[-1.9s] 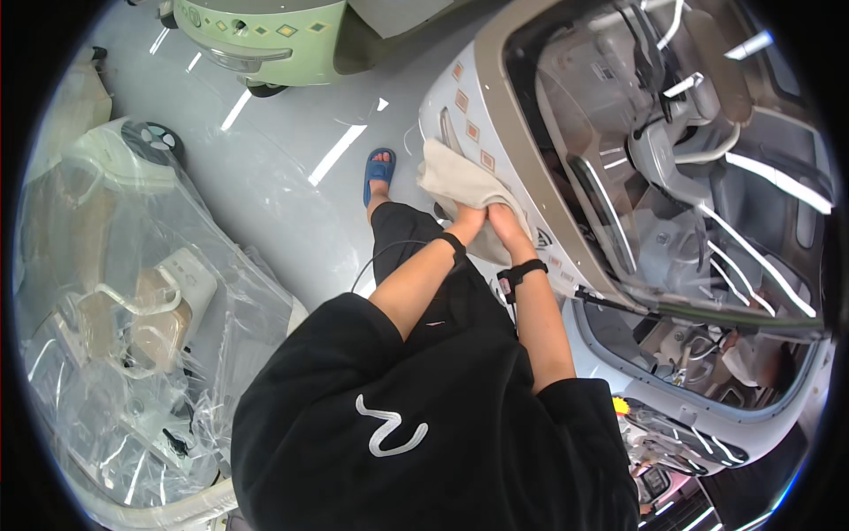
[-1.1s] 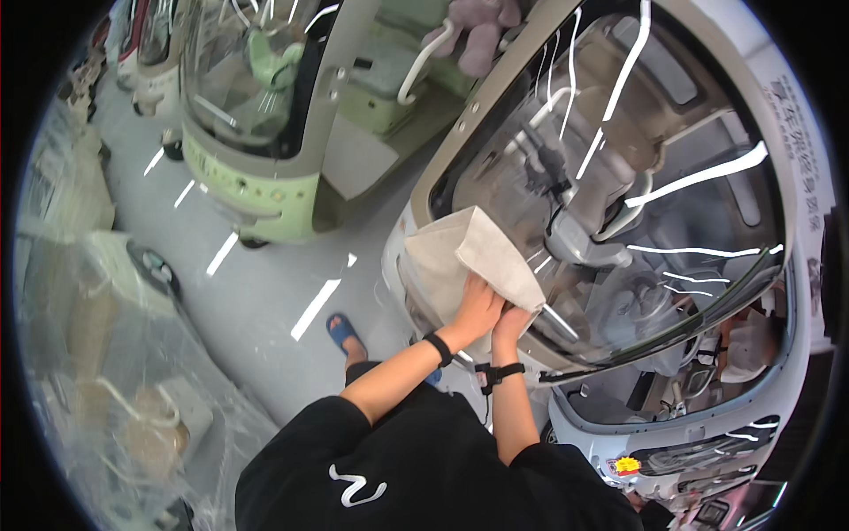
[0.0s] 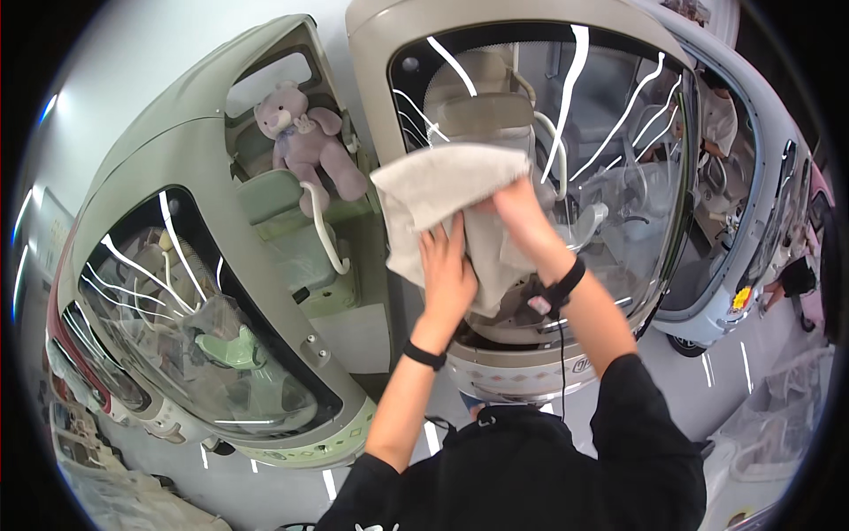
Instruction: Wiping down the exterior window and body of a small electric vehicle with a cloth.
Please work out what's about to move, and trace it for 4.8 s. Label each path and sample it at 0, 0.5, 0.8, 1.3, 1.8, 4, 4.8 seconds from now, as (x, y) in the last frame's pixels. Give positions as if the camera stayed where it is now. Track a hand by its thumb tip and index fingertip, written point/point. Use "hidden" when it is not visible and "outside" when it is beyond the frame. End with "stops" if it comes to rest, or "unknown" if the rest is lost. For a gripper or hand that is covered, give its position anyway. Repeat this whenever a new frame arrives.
beige cleaning cloth: (458, 216) (466, 118) (474, 106) (483, 112) (482, 96) (487, 171) (488, 117)
left hand: (463, 260)/(459, 214) (476, 121)/(449, 78) (486, 92)/(468, 58) (480, 100)/(470, 62) (463, 61)/(463, 10) (455, 109)/(446, 59) (479, 69)/(468, 23)
right hand: (485, 172)/(475, 159) (536, 38)/(516, 43) (515, 59)/(524, 42) (516, 77)/(535, 62) (512, 54)/(541, 28) (508, 97)/(530, 65) (515, 70)/(527, 38)

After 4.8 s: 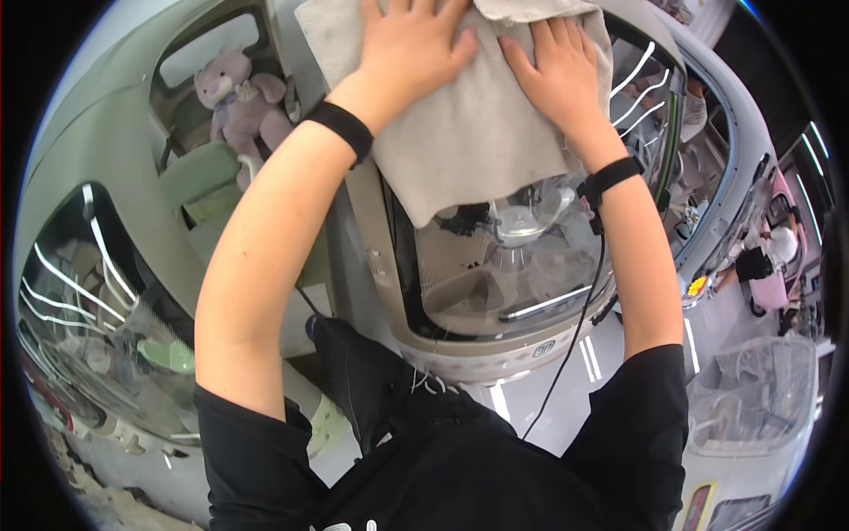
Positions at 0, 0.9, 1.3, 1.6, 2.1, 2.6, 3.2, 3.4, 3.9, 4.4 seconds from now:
beige cleaning cloth: (471, 90) (532, 103) (463, 96) (449, 101) (452, 120) (448, 136) (453, 141) (438, 114) (438, 97) (440, 99)
left hand: (470, 33)/outside (550, 78)/(572, 40) (470, 48)/(474, 6) (446, 71)/(439, 27) (434, 95)/(426, 56) (417, 120)/(411, 65) (417, 127)/(412, 74) (410, 83)/(400, 37) (403, 41)/(387, 0) (399, 63)/(365, 17)
right hand: (510, 40)/(531, 8) (586, 105)/(610, 81) (504, 70)/(520, 33) (484, 91)/(498, 49) (482, 111)/(493, 72) (472, 126)/(488, 87) (461, 118)/(482, 76) (441, 92)/(461, 47) (428, 57)/(448, 9) (417, 83)/(430, 30)

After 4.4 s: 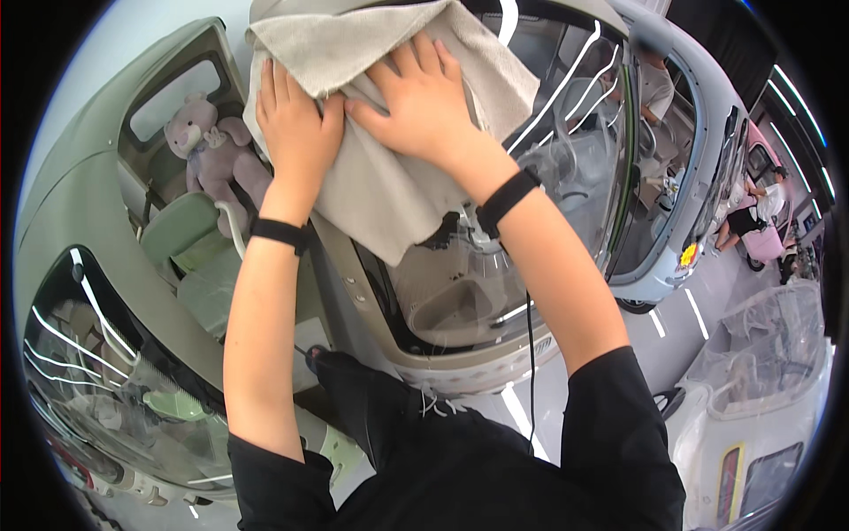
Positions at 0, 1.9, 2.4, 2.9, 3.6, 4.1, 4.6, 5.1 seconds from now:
beige cleaning cloth: (378, 119) (364, 137) (383, 150) (378, 144) (549, 103) (522, 104) (421, 96) (392, 173)
left hand: (335, 91)/(296, 53) (390, 201)/(403, 180) (424, 229)/(431, 207) (388, 157)/(359, 119) (592, 137)/(591, 93) (544, 116)/(552, 79) (404, 82)/(402, 39) (349, 202)/(318, 175)
right hand: (353, 108)/(357, 54) (381, 178)/(390, 135) (395, 178)/(406, 131) (369, 129)/(369, 77) (582, 125)/(606, 108) (559, 102)/(590, 82) (406, 85)/(433, 31) (352, 213)/(350, 151)

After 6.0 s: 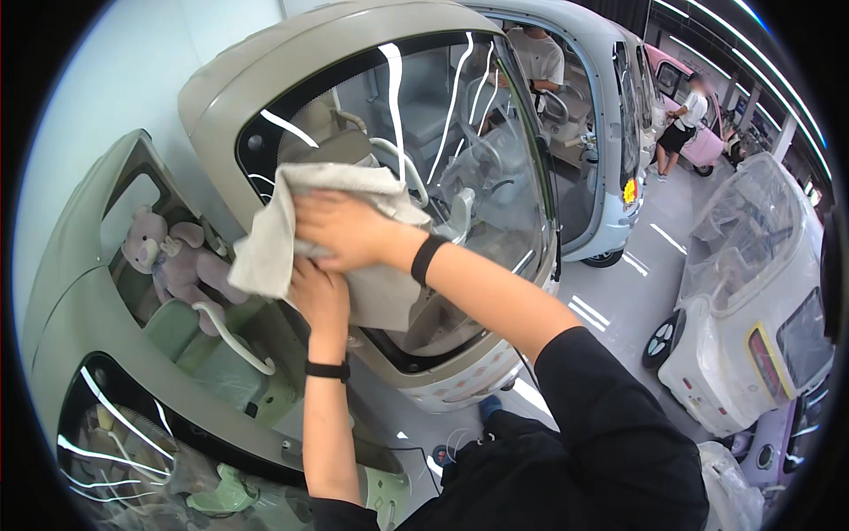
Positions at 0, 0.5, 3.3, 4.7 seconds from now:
beige cleaning cloth: (332, 242) (389, 117) (359, 230) (449, 73)
left hand: (322, 261)/(298, 251) (394, 103)/(372, 70) (341, 243)/(322, 204) (454, 84)/(447, 40)
right hand: (318, 262)/(289, 224) (401, 99)/(402, 59) (367, 217)/(360, 185) (457, 68)/(459, 43)

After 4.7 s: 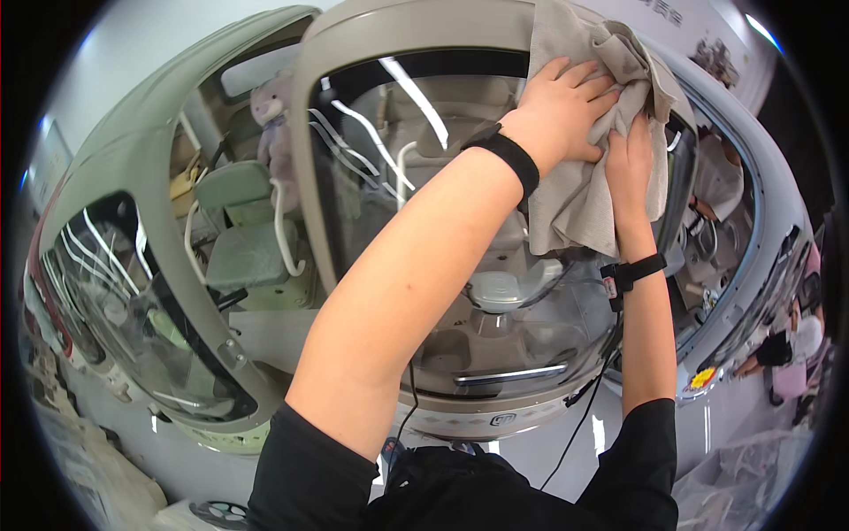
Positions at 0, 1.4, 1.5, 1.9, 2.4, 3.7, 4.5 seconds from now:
beige cleaning cloth: (600, 130) (412, 361) (420, 349) (520, 226) (650, 221) (619, 341) (405, 346)
left hand: (597, 146)/(616, 90) (421, 385)/(406, 379) (432, 371)/(415, 364) (508, 243)/(487, 210) (671, 177)/(673, 148) (593, 360)/(604, 347) (426, 393)/(416, 377)
right hand: (612, 131)/(631, 102) (408, 381)/(396, 367) (423, 367)/(411, 355) (537, 231)/(533, 199) (685, 189)/(694, 158) (592, 359)/(616, 349) (423, 382)/(402, 360)

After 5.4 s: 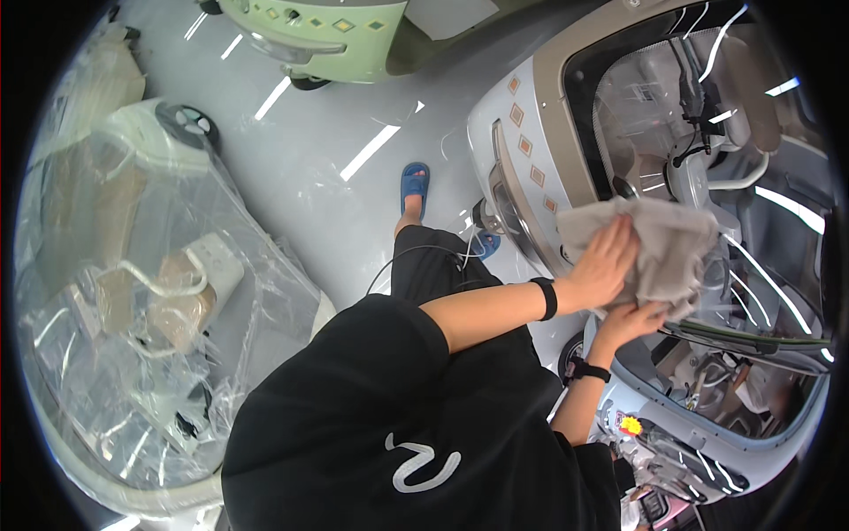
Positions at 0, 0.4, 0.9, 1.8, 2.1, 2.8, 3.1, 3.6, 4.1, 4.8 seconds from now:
beige cleaning cloth: (643, 255) (665, 287) (708, 139) (704, 144) (703, 140) (710, 140) (715, 142) (719, 145) (719, 144) (691, 154)
left hand: (621, 279)/(631, 236) (639, 301)/(662, 287) (679, 174)/(685, 146) (672, 178)/(679, 158) (673, 178)/(679, 157) (679, 180)/(689, 156) (681, 181)/(694, 154) (683, 182)/(694, 160) (681, 178)/(692, 159) (669, 183)/(682, 157)
right hand: (638, 307)/(663, 301) (656, 304)/(684, 312) (711, 167)/(726, 146) (701, 156)/(716, 141) (700, 153)/(718, 144) (707, 154)/(722, 147) (713, 162)/(725, 154) (716, 169)/(730, 158) (716, 169)/(730, 161) (692, 206)/(707, 186)

